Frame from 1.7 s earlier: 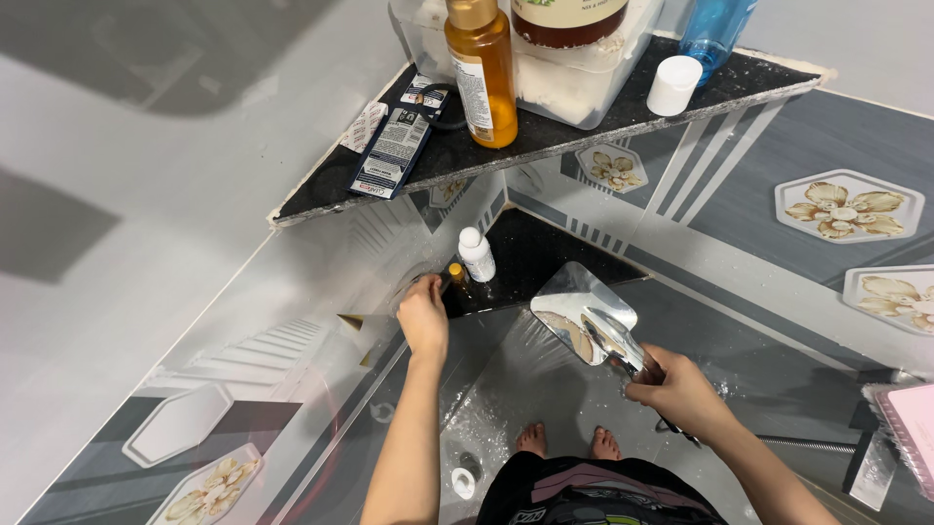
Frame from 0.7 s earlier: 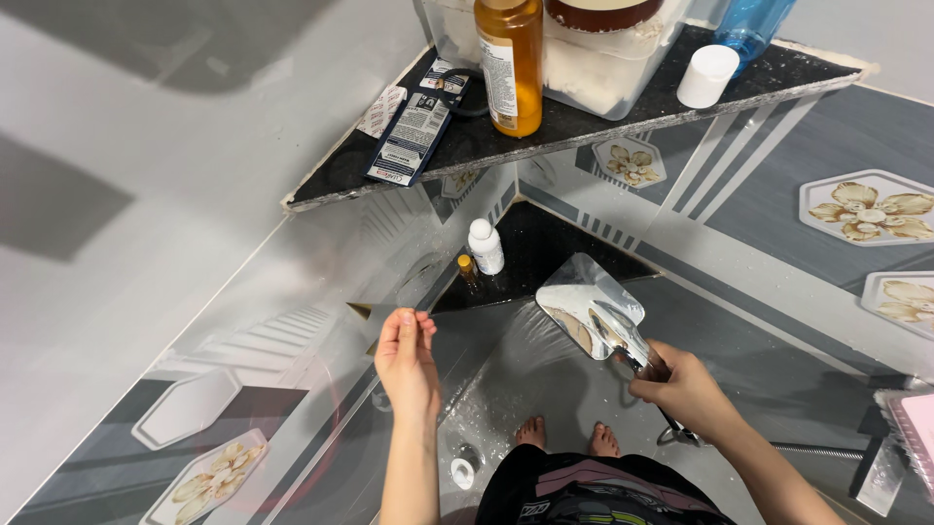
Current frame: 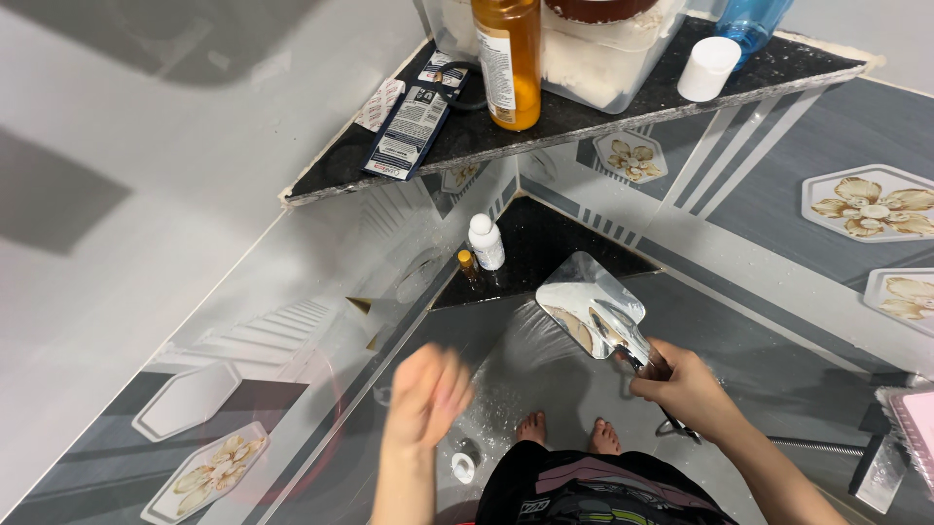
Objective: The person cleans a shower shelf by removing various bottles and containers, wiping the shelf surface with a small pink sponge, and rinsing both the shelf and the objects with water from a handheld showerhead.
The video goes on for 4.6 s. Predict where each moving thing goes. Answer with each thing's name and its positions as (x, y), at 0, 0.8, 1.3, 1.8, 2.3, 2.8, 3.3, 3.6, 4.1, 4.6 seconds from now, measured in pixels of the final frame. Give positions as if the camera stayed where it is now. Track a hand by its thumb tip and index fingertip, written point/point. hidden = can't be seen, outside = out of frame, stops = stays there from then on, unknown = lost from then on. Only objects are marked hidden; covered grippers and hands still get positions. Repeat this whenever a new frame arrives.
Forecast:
chrome handheld showerhead: (597, 311) (556, 396) (561, 373) (576, 347) (590, 341) (602, 335) (565, 350) (570, 352) (574, 349) (578, 345)
amber bottle with gold cap: (508, 57) (508, 57) (508, 57) (508, 57) (508, 57) (441, 173) (526, 383) (543, 385) (548, 375) (552, 384)
left hand: (428, 375)/(432, 390) (565, 349)/(575, 339) (568, 369)/(566, 357) (538, 354)/(541, 345) (559, 103)/(499, 69) (498, 213)/(384, 156) (524, 359)/(513, 342) (536, 359)/(536, 341) (513, 328)/(547, 334) (545, 351)/(550, 340)
right hand: (635, 388)/(637, 377) (614, 443)/(607, 409) (613, 428)/(619, 396) (624, 410)/(638, 399) (632, 409)/(645, 400) (643, 406)/(653, 396) (618, 411)/(618, 396) (619, 413)/(618, 395) (619, 415)/(614, 392) (626, 414)/(626, 402)

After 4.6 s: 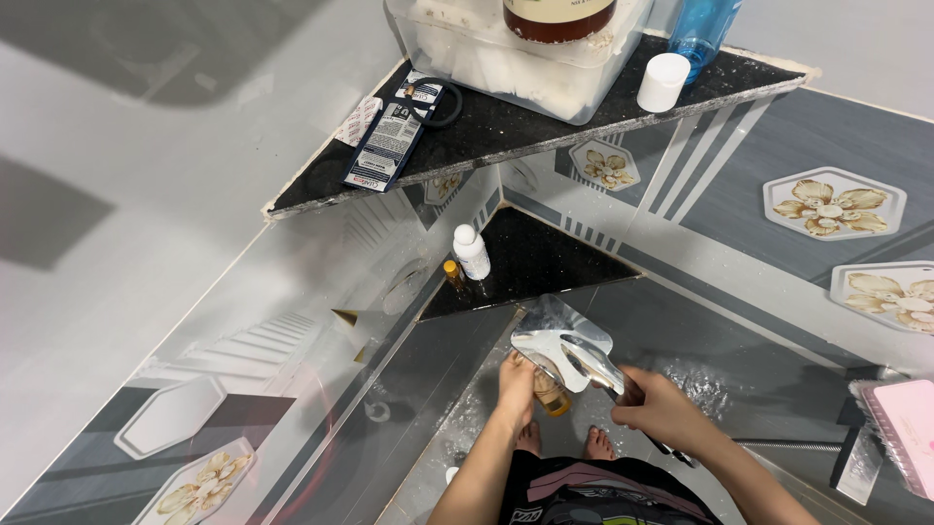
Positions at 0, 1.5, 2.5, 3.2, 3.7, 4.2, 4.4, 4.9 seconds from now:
chrome handheld showerhead: (568, 349) (561, 360) (563, 357) (570, 339) (600, 326) (617, 304) (609, 312) (623, 312)
amber bottle with gold cap: (546, 389) (543, 393) (445, 296) stops
large brown pump bottle with cream label: (559, 13) (559, 13) (559, 13) (559, 13) (559, 13) (559, 13) outside (484, 172)
left hand: (537, 356)/(542, 345) (537, 339)/(543, 332) (455, 288)/(437, 275) (472, 306)/(470, 303) (571, 322)/(572, 308) (596, 106)/(558, 75) outside (630, 229)/(484, 121)
right hand: (616, 416)/(616, 404) (617, 419)/(617, 402) (616, 418)/(616, 404) (614, 410)/(618, 396) (637, 398)/(644, 385) (651, 380)/(658, 361) (645, 388)/(649, 365) (656, 388)/(665, 374)

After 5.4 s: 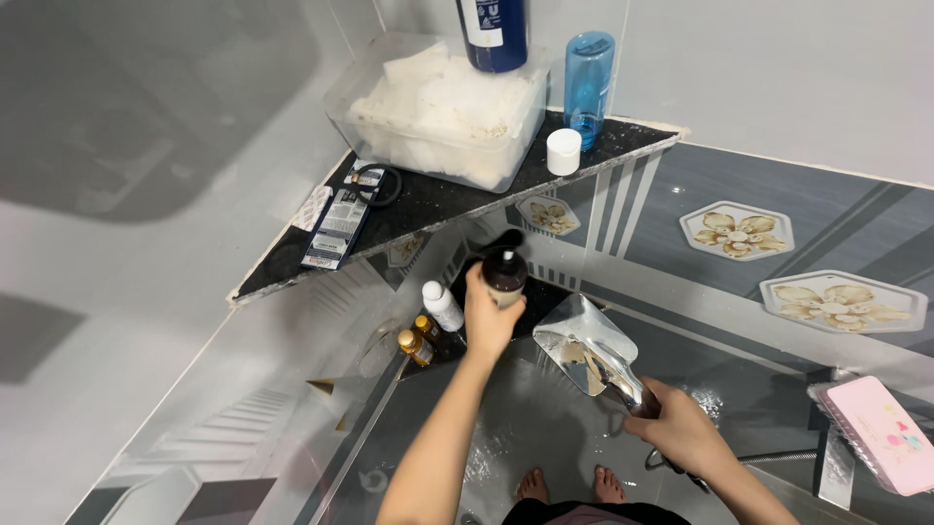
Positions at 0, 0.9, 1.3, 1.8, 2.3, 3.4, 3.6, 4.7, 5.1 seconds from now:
chrome handheld showerhead: (590, 349) (556, 291) (553, 290) (554, 307) (592, 354) (544, 286) (534, 310) (509, 388) (503, 391)
large brown pump bottle with cream label: (504, 280) (476, 257) stops
dark blue shampoo bottle: (493, 26) (493, 26) (493, 26) (493, 26) (493, 26) outside (559, 43) (474, 292) (472, 292)
left hand: (521, 297)/(481, 261) (487, 267)/(501, 266) (511, 279)/(524, 264) (537, 320)/(558, 314) (587, 374)/(595, 372) (547, 312)/(555, 300) (535, 334)/(542, 320) (503, 387)/(514, 384) (496, 387)/(507, 387)
right hand: (625, 420)/(635, 412) (576, 366)/(592, 354) (569, 367)/(586, 360) (568, 384)/(588, 374) (601, 348)/(590, 350) outside (531, 32)/outside (465, 309)/(472, 275) (469, 315)/(487, 281)

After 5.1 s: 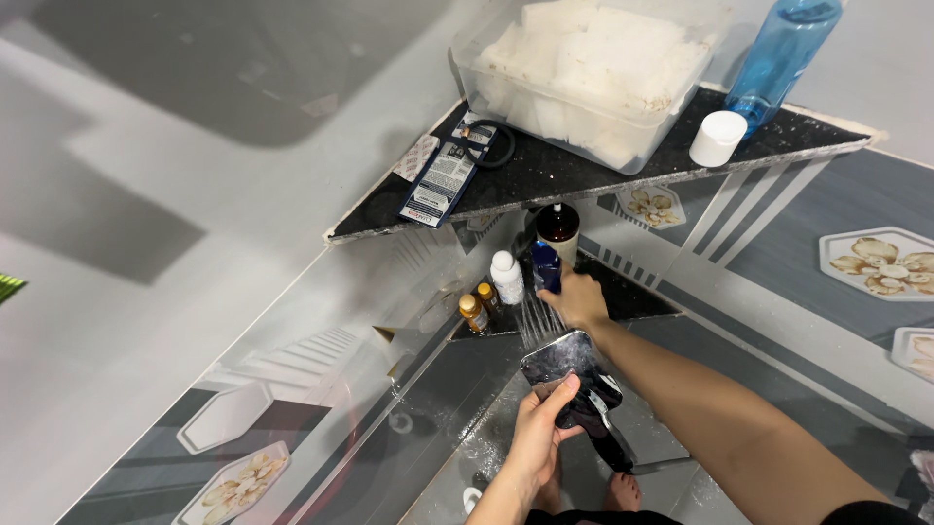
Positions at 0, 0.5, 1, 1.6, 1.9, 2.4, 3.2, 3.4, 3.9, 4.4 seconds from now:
chrome handheld showerhead: (574, 384) (580, 369) (565, 372) (568, 353) (583, 335) (623, 373) outside outside outside outside
left hand: (569, 379)/(575, 380) (577, 368)/(583, 372) (563, 373)/(569, 374) (567, 357)/(575, 356) (570, 339)/(586, 347) (554, 319)/(603, 307) outside outside outside outside
right hand: (539, 295)/(564, 264) (543, 309)/(555, 309) (535, 310)/(547, 276) (549, 313)/(558, 308) (637, 366)/(608, 367) (641, 426)/(647, 428) outside outside outside outside

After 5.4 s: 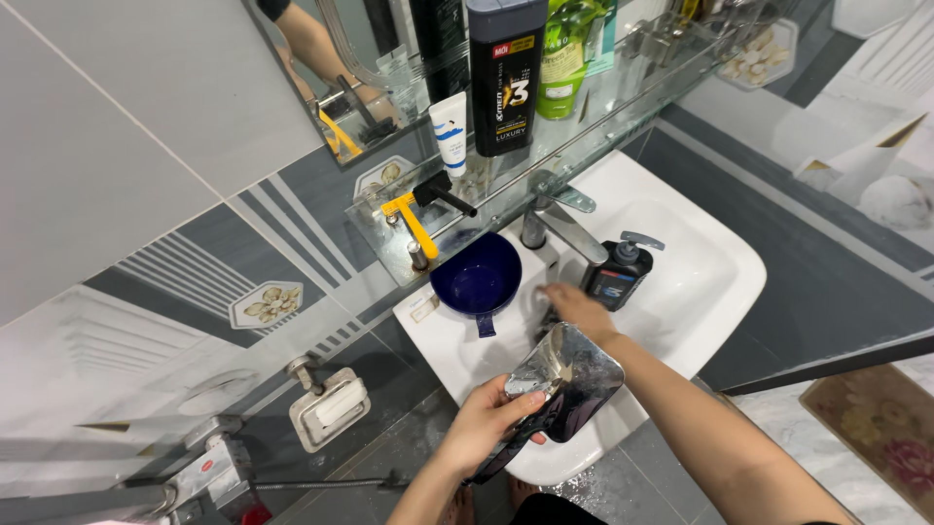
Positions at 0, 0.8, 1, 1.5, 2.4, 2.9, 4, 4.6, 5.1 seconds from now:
chrome handheld showerhead: (559, 386) (545, 388) (544, 387) (557, 415) outside outside outside outside outside
black pump bottle: (619, 274) (619, 274) (630, 274) (608, 305) outside outside outside outside outside
small dark grey bottle: (549, 314) (645, 323) (676, 327) (659, 399) outside outside outside outside outside
left hand: (538, 395)/(542, 393) (524, 397)/(530, 390) (522, 395)/(529, 388) (528, 423)/(537, 411) outside outside outside outside outside
right hand: (551, 323)/(553, 294) (655, 278)/(656, 271) (654, 245)/(675, 220) (599, 305)/(616, 295) outside outside outside outside outside

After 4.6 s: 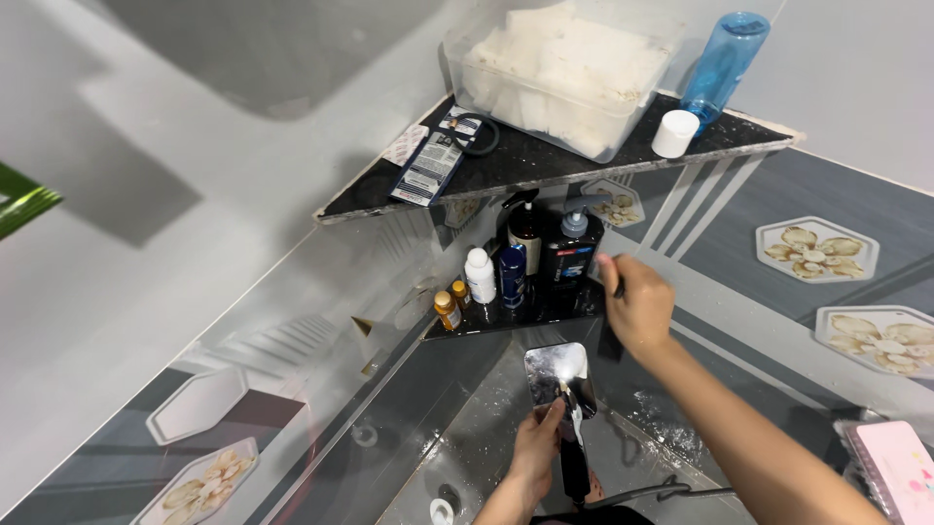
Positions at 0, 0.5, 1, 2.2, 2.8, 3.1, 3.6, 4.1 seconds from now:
chrome handheld showerhead: (562, 388) (544, 386) (569, 381) (628, 373) (623, 375) (626, 380) (673, 420) outside
small dark grey bottle: (614, 318) (589, 297) (595, 282) (599, 294) stops
white plastic cap: (674, 134) (674, 134) (674, 134) (674, 134) (831, 23) (762, 59) (777, 368) outside
translucent blue bottle: (721, 71) (721, 71) (721, 71) (721, 71) (721, 71) (708, 65) (731, 351) outside
left hand: (560, 401)/(566, 411) (541, 399)/(548, 407) (563, 397)/(567, 403) (616, 395)/(619, 397) (613, 398)/(616, 398) (614, 400)/(617, 401) (657, 436)/(657, 439) outside
right hand: (594, 260)/(608, 271) (580, 276)/(601, 270) (608, 288)/(607, 258) (712, 167)/(747, 143) (801, 48)/outside (720, 66)/(780, 37) (754, 346)/(787, 332) outside

